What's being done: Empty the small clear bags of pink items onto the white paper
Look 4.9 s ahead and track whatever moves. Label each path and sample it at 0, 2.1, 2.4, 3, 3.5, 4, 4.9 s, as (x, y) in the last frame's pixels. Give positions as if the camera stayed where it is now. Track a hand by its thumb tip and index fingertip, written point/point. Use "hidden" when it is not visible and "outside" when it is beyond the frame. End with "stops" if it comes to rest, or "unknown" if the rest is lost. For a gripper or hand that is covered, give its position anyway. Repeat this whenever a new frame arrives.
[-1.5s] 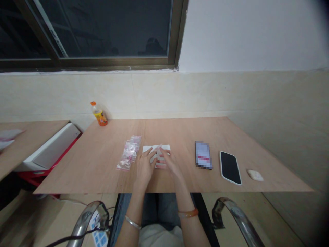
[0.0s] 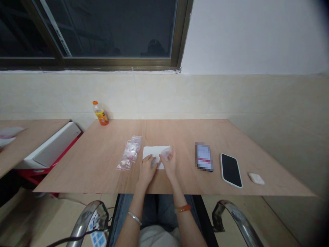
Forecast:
small clear zip bag: (165, 154) (179, 151) stops
small clear zip bag: (124, 165) (125, 163) (125, 161) (149, 159) (155, 157) (158, 161) (157, 160)
left hand: (157, 163)/(156, 158) (127, 161)/(121, 159) (127, 161)/(123, 164) (153, 153)/(148, 161) (154, 153)/(156, 154) (156, 154)/(159, 155) (155, 155)/(155, 155)
right hand: (161, 155)/(170, 147) (169, 152)/(175, 146) (175, 148)/(179, 144) (148, 165)/(144, 165) (153, 156)/(153, 158) (159, 153)/(153, 157) (157, 155)/(152, 158)

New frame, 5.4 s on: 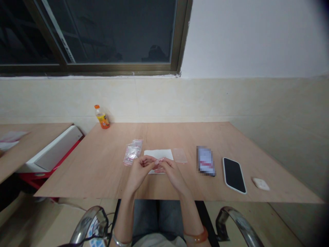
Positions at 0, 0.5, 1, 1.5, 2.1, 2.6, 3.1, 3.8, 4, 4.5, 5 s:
small clear zip bag: (158, 166) (156, 166) (155, 165) (160, 166) (162, 161) (160, 161) (162, 160) (160, 157) (157, 159) stops
left hand: (158, 162)/(158, 161) (156, 158)/(158, 161) (153, 155)/(153, 158) (156, 163)/(162, 161) (159, 163)/(163, 156) (155, 159)/(157, 159) (156, 159)/(158, 155) (154, 169)/(152, 160) (153, 170)/(153, 161) (154, 167)/(153, 159) (153, 166)/(155, 162)
right hand: (158, 161)/(156, 165) (157, 158)/(153, 163) (156, 163)/(154, 171) (161, 164)/(159, 172) (165, 155)/(158, 157) (164, 157)/(162, 156) (165, 153)/(158, 158) (154, 160)/(162, 149) (154, 163)/(161, 149) (155, 161)/(165, 147) (154, 163)/(161, 148)

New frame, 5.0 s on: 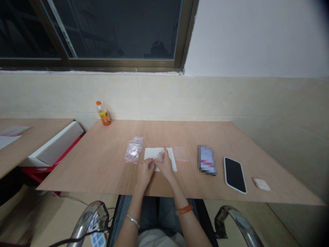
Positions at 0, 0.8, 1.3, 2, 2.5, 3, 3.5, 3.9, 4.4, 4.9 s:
small clear zip bag: (159, 157) (158, 157) (159, 159) (179, 151) (182, 154) (182, 154) (182, 154) (185, 157) stops
small clear zip bag: hidden (132, 154) (132, 154) (132, 154) (132, 154) (133, 152) (132, 154) (132, 154) (140, 154) (152, 154)
left hand: (154, 164)/(156, 160) (153, 162)/(155, 160) (153, 162)/(155, 159) (168, 163)/(168, 159) (154, 156)/(154, 154) (134, 157)/(134, 153) (131, 161)/(126, 156) (132, 161)/(125, 156) unknown
right hand: (155, 161)/(162, 147) (160, 156)/(158, 153) (162, 157)/(160, 156) (182, 148)/(180, 151) (187, 154)/(188, 149) (177, 156)/(177, 149) (177, 156)/(178, 150) (177, 153)/(178, 147) (159, 158)/(157, 154) (157, 154)/(153, 155)

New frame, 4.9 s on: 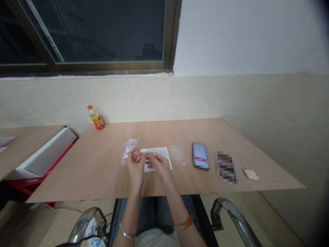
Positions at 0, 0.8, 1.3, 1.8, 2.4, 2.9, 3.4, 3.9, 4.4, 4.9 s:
small clear zip bag: (145, 155) (157, 161) (157, 162) (155, 161) (155, 160) (159, 159) (165, 158) (160, 159) (158, 161) (168, 157)
left hand: (146, 153)/(139, 148) (156, 159)/(157, 157) (157, 160)/(159, 162) (155, 157)/(157, 159) (151, 159)/(156, 158) (155, 162)/(160, 153) (148, 161)/(152, 159) (152, 170)/(150, 157) stops
right hand: (151, 154)/(147, 156) (158, 156)/(156, 161) (157, 157)/(157, 163) (156, 155)/(154, 162) (157, 159)/(156, 165) (159, 152)/(155, 155) (162, 156)/(168, 150) (155, 161)/(169, 148) (154, 163)/(168, 148) unknown

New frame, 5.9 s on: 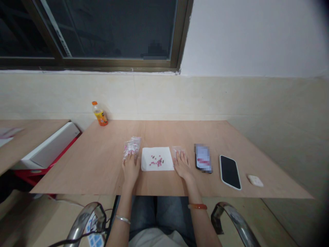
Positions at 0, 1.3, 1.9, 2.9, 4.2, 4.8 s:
small clear zip bag: (179, 154) (184, 159) stops
small clear zip bag: (131, 152) hidden (148, 161) (159, 160) (154, 163) (155, 164)
right hand: (176, 159)/(178, 152) (157, 158)/(154, 153) (149, 159)/(146, 158) (158, 158)/(154, 159) (156, 157)/(152, 161) (156, 158)/(154, 162)

